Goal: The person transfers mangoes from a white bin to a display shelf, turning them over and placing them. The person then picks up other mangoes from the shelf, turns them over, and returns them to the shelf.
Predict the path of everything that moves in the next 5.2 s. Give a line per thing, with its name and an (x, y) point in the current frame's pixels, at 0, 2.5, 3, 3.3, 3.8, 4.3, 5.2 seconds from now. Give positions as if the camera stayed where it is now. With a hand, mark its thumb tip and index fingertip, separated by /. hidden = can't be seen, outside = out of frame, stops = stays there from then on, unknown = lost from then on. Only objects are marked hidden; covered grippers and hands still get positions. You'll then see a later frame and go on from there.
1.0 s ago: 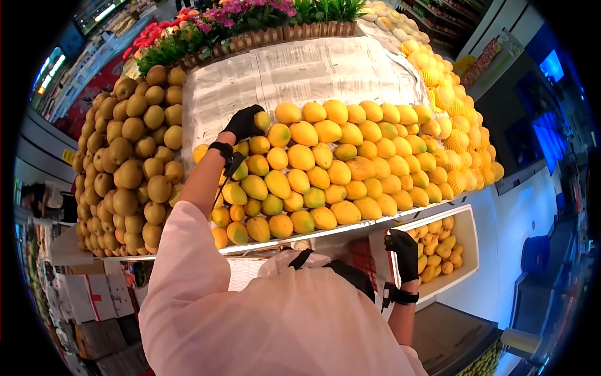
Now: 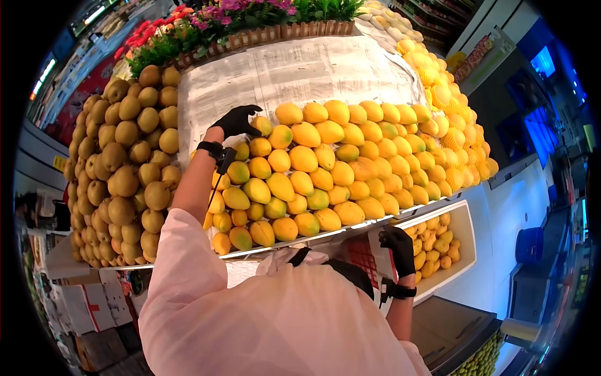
golden yellow mango: hidden (456, 255) (456, 255) (455, 254) (457, 252) (465, 246) (433, 237)
left hand: (259, 130)/(261, 110) (389, 243)/(390, 251) (395, 243)/(394, 252) (390, 245)/(391, 252) (389, 246)/(389, 254) (392, 242)/(390, 252) (421, 253)/(422, 227)
right hand: (388, 234)/(385, 230) (452, 246)/(450, 249) (452, 244)/(449, 248) (452, 244)/(449, 248) (453, 244)/(452, 248) (466, 248)/(462, 245) (430, 240)/(429, 223)

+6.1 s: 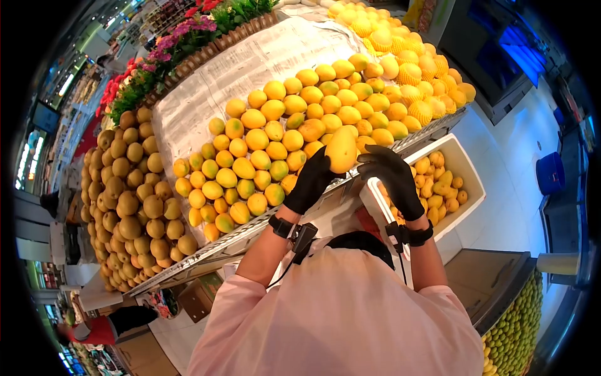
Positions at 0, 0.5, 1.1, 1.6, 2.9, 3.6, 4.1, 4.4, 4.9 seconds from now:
golden yellow mango: (341, 150) (309, 154) (281, 159) (210, 145) (203, 134) stops
left hand: (329, 158)/(337, 144) (328, 179)/(328, 165) (296, 173)/(290, 161) (220, 151)/(204, 137) (207, 141)/(200, 127) (212, 138)/(199, 123) (204, 142)/(193, 122) (210, 148)/(201, 136) (247, 173)/(244, 161)
right hand: (376, 167)/(369, 151) (363, 170)/(355, 161) (347, 176)/(340, 172) (333, 181)/(329, 177) (332, 190)/(329, 186) (337, 193)/(334, 189) (349, 196)/(346, 192) (355, 202)/(352, 200) (369, 216)/(367, 214)

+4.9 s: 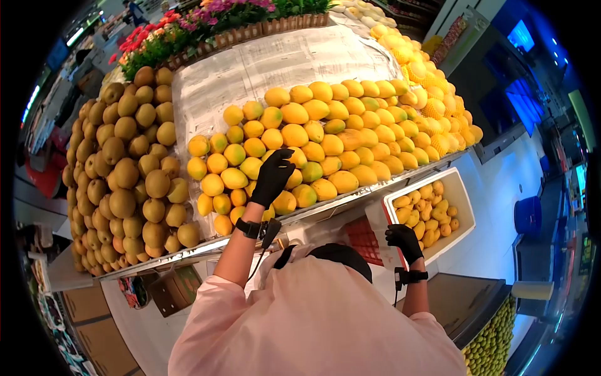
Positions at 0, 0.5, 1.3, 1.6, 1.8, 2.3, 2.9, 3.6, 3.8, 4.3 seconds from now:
yellow mango with a green patch: hidden (414, 197) (414, 197) (414, 197) (414, 197) (414, 197) (411, 197) (418, 198) (424, 199) (452, 202)
left hand: (293, 167)/(291, 154) (326, 166)/(327, 156) (398, 183)/(397, 176) (403, 188)/(401, 185) (400, 189)/(399, 187) (383, 201)/(381, 199) (377, 215)/(375, 212) (380, 215)/(376, 211) (386, 212)/(383, 209) (406, 208)/(403, 205)
right hand: (394, 229)/(390, 227) (408, 236)/(404, 235) (422, 244)/(422, 242) (421, 236)/(420, 232) (427, 230)/(426, 228) (433, 216)/(432, 218) (413, 191)/(408, 198) (415, 201)/(416, 196) (418, 207)/(422, 199) (451, 211)/(447, 201)

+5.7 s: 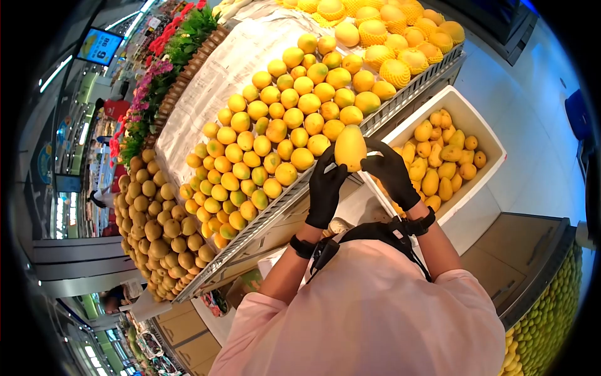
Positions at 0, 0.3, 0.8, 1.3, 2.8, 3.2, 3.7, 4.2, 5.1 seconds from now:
yellow mango with a green patch: (350, 148) (345, 148) (328, 155) (300, 160) (166, 184) (179, 174) (185, 170) (180, 175) (180, 175)
left hand: (345, 168)/(335, 149) (339, 161)/(329, 147) (334, 163)/(324, 151) (289, 166)/(306, 155) (175, 183)/(163, 176) (186, 176)/(175, 169) (193, 173)/(181, 164) (182, 174)/(169, 164) (214, 197)/(213, 193)
right hand: (362, 165)/(364, 143) (355, 167)/(359, 143) (353, 173)/(352, 157) (362, 178)/(361, 170) (344, 203)/(345, 197) (340, 204)/(341, 197) (342, 209)/(346, 203) (349, 207)/(353, 202) (359, 212)/(361, 211)

